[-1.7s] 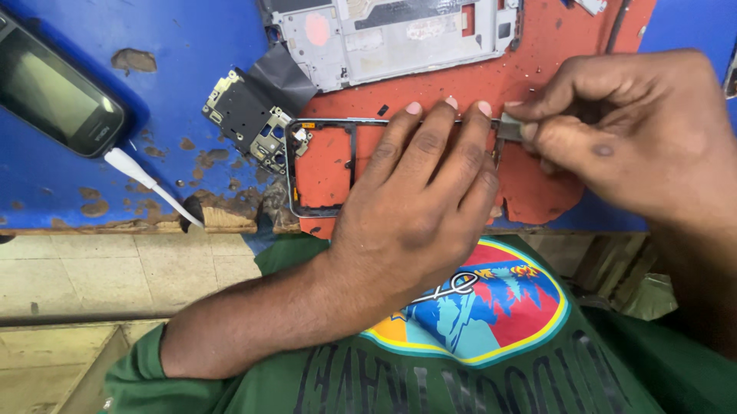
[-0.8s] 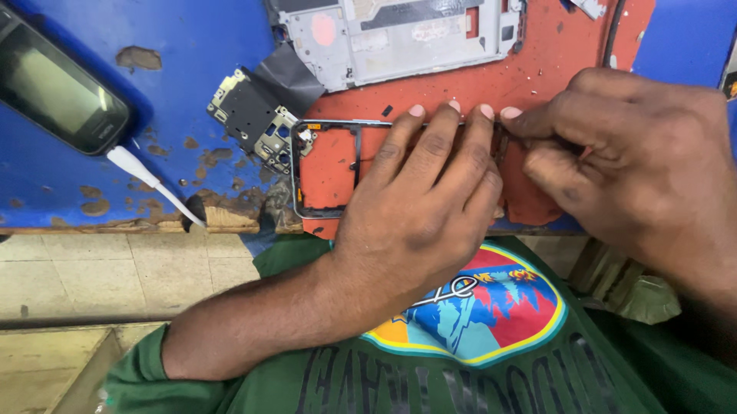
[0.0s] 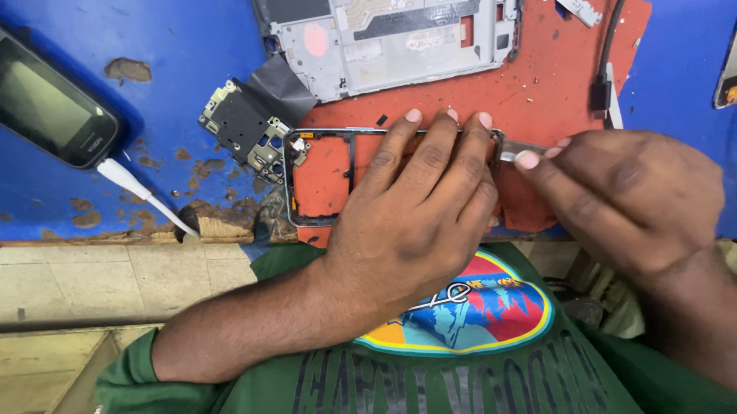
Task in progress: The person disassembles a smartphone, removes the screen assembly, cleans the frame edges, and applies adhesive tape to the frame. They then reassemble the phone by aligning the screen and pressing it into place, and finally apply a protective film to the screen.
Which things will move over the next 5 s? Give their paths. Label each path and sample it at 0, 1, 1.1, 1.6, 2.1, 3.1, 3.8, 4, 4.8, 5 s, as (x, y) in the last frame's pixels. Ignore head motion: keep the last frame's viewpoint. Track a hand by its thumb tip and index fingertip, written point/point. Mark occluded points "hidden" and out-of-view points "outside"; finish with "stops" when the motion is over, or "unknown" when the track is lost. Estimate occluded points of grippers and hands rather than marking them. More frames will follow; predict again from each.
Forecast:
rectangular razor blade: (522, 152) (525, 154) (525, 155) (526, 148) (521, 133) (672, 53) stops
left hand: (485, 203)/(464, 168) (469, 209)/(469, 164) (470, 209)/(470, 165) (470, 211)/(470, 166) (477, 220)/(469, 173) (488, 240)/(475, 175) (488, 241)/(474, 172) (485, 241)/(473, 175) (488, 223)/(475, 160) (483, 215)/(481, 149)
right hand: (542, 170)/(530, 159) (525, 177)/(523, 162) (525, 183)/(525, 163) (522, 165)/(543, 155) (527, 159)/(563, 144) outside outside outside (538, 154)/(540, 117) (529, 143)/(564, 107)

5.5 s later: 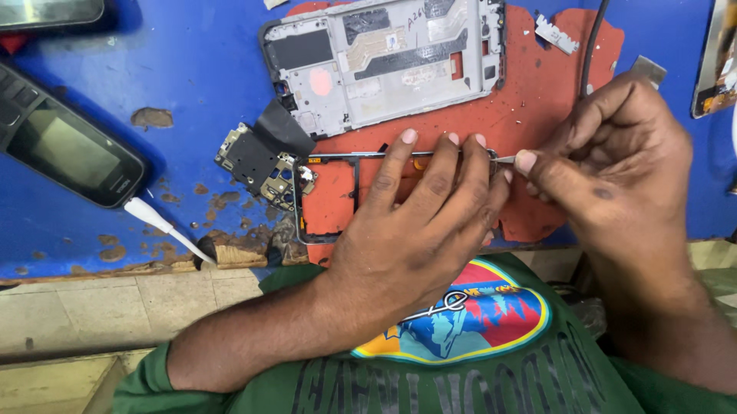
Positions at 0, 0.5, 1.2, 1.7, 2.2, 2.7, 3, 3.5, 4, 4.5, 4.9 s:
small pointed scalpel blade: (507, 160) (509, 160) (525, 160) (525, 148) (504, 147) hidden hidden hidden hidden (508, 159) (516, 150)
left hand: (485, 232)/(493, 159) (485, 229)/(499, 157) (480, 221)/(501, 160) (481, 229)/(477, 160) (478, 235)/(481, 158) (464, 215)/(467, 166) (460, 210)/(466, 167) (461, 212)/(464, 167) (462, 220)/(469, 166) (455, 206)/(462, 158) (456, 199)/(460, 155)
right hand: (529, 152)/(580, 137) (531, 152)/(583, 144) (557, 156)/(592, 126) (553, 153)/(559, 142) (519, 154)/(511, 141) (528, 160)/(510, 144) (529, 160)/(508, 148) (537, 150)/(522, 141) (526, 170)/(519, 153) (528, 163)/(518, 152) (528, 146)/(528, 144)

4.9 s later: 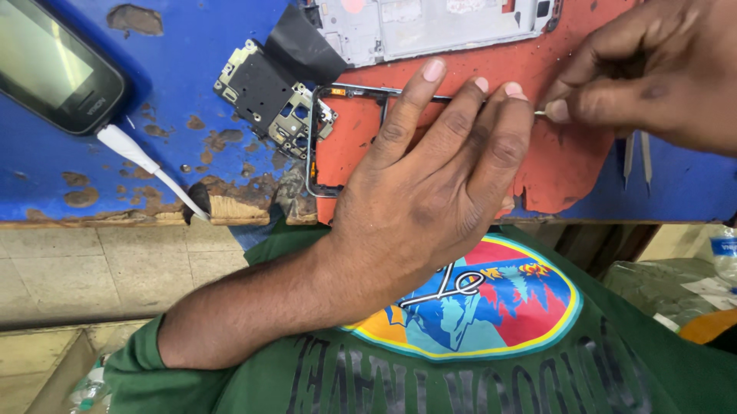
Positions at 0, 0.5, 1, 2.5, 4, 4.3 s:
hollow blue-grey phone frame: (418, 151) (420, 152) (427, 144) (426, 141) (688, 135) outside
small pointed scalpel blade: (542, 113) (545, 117) (545, 117) hidden (665, 111) (665, 111)
left hand: (488, 155)/(503, 98) (505, 184)/(515, 97) (512, 202)/(513, 118) (522, 201)/(537, 141) (668, 244)/(702, 275) (680, 266)/outside
right hand: (557, 108)/(555, 106) (542, 112)/(535, 109) (552, 112)/(545, 109) (655, 116)/(650, 103) (701, 252)/(714, 217) (715, 271)/outside

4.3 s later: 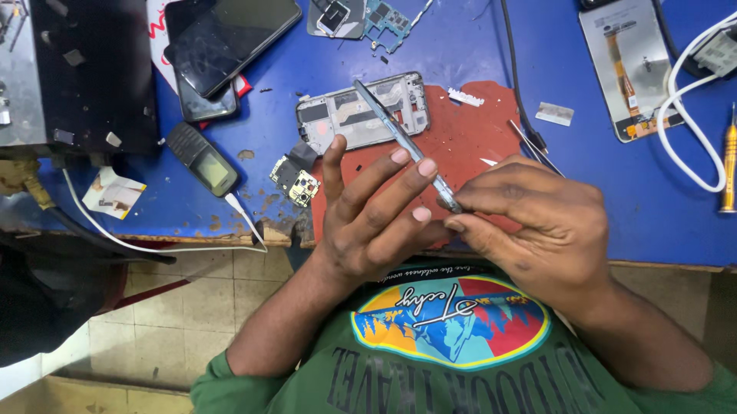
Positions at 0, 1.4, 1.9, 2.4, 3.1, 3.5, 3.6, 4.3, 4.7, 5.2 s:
hollow blue-grey phone frame: (405, 146) (415, 185) (330, 164) (272, 168) (239, 166) (252, 171) (255, 171) (238, 175) (221, 174) (203, 180)
smartphone screen assembly with battery: hidden outside (581, 1) (566, 9) (415, 190) (395, 207) (399, 207) (446, 140) (405, 218) (425, 140)
silver phone chassis plate: (363, 112) (363, 112) (363, 112) (363, 112) (363, 112) (363, 112) (363, 112) (363, 112) (363, 112) (379, 96)
left hand: (450, 226)/(422, 209) (409, 188)/(405, 162) (285, 161)/(280, 160) (213, 181)/(214, 178) (177, 198)/(184, 193) (188, 201)/(193, 199) (190, 202)/(194, 199) (172, 208)/(181, 202) (157, 213)/(168, 202) (155, 218)/(164, 207)
right hand: (452, 220)/(463, 199) (496, 173)/(505, 156) unknown

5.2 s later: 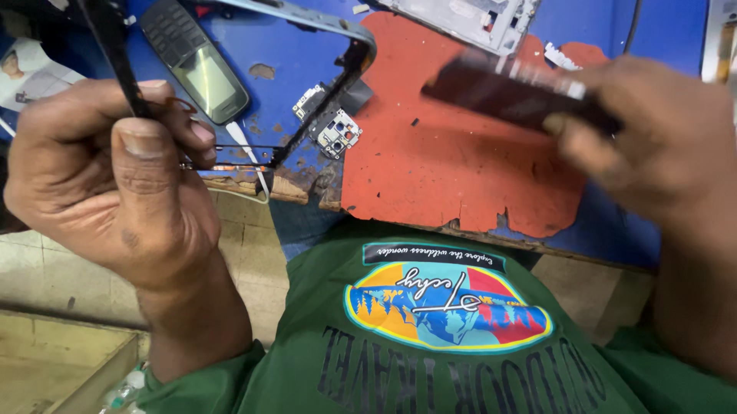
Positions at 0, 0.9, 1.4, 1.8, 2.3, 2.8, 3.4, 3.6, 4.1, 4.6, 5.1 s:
hollow blue-grey phone frame: (230, 78) (470, 176) (480, 176) (478, 163) (475, 169) (471, 171) (479, 180) (472, 182) (472, 182) (470, 182) (467, 176)
smartphone screen assembly with battery: (524, 94) (468, 173) stops
silver phone chassis plate: (466, 14) (481, 37) stops
left hand: (145, 129)/(152, 110) (428, 227)/(451, 218) (435, 243)/(454, 232) (397, 221)/(394, 197) (391, 194)/(383, 157) (366, 194)/(369, 176) (410, 229)/(434, 209) (418, 227)/(445, 206) (428, 224)/(436, 195) (427, 227)/(432, 193) (424, 232)/(432, 195)
right hand: (560, 122)/(561, 89) (557, 241)/(579, 170) (499, 238)/(500, 183) (492, 231)/(475, 194) (490, 232)/(475, 200) (486, 228)/(470, 199) (495, 232)/(475, 203) (497, 231)/(470, 204) (490, 235)/(469, 206) (491, 235)/(468, 205) (490, 227)/(465, 199)

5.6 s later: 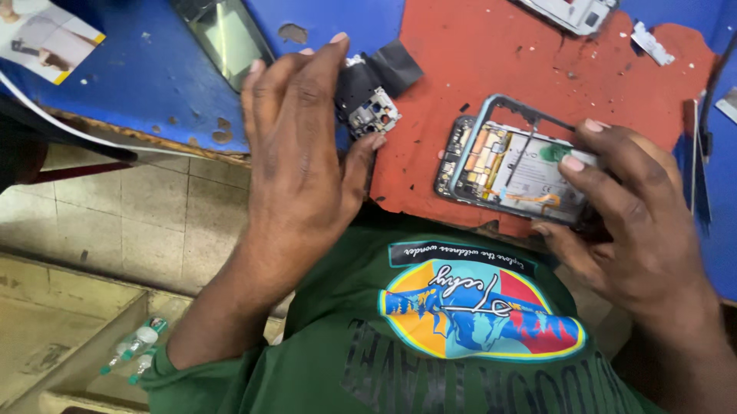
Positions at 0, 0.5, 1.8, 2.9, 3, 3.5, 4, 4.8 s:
hollow blue-grey phone frame: (534, 164) (538, 168) (539, 178) (510, 176) (509, 175) (520, 184) (520, 192) (492, 226)
smartphone screen assembly with battery: (516, 173) (516, 173) (516, 173) (510, 177) (508, 175) (520, 184) (519, 189) (490, 227)
black motherboard cover with graphite flap: (366, 97) (464, 164) (481, 168) (475, 167) (472, 166) (478, 167) (494, 179) hidden
left hand: (382, 137)/(336, 49) (443, 206)/(452, 109) (440, 201)/(470, 90) (430, 198)/(472, 141) (428, 195)/(471, 140) (445, 236)/(474, 163) (459, 194)/(493, 160) (514, 224)/(568, 141)
right hand: (539, 228)/(568, 167) (536, 225)/(597, 169) (555, 248)/(527, 229) (542, 246)/(503, 215) (538, 245)/(504, 213) (555, 242)/(498, 223) (570, 251)/(543, 202) (532, 231)/(535, 205)

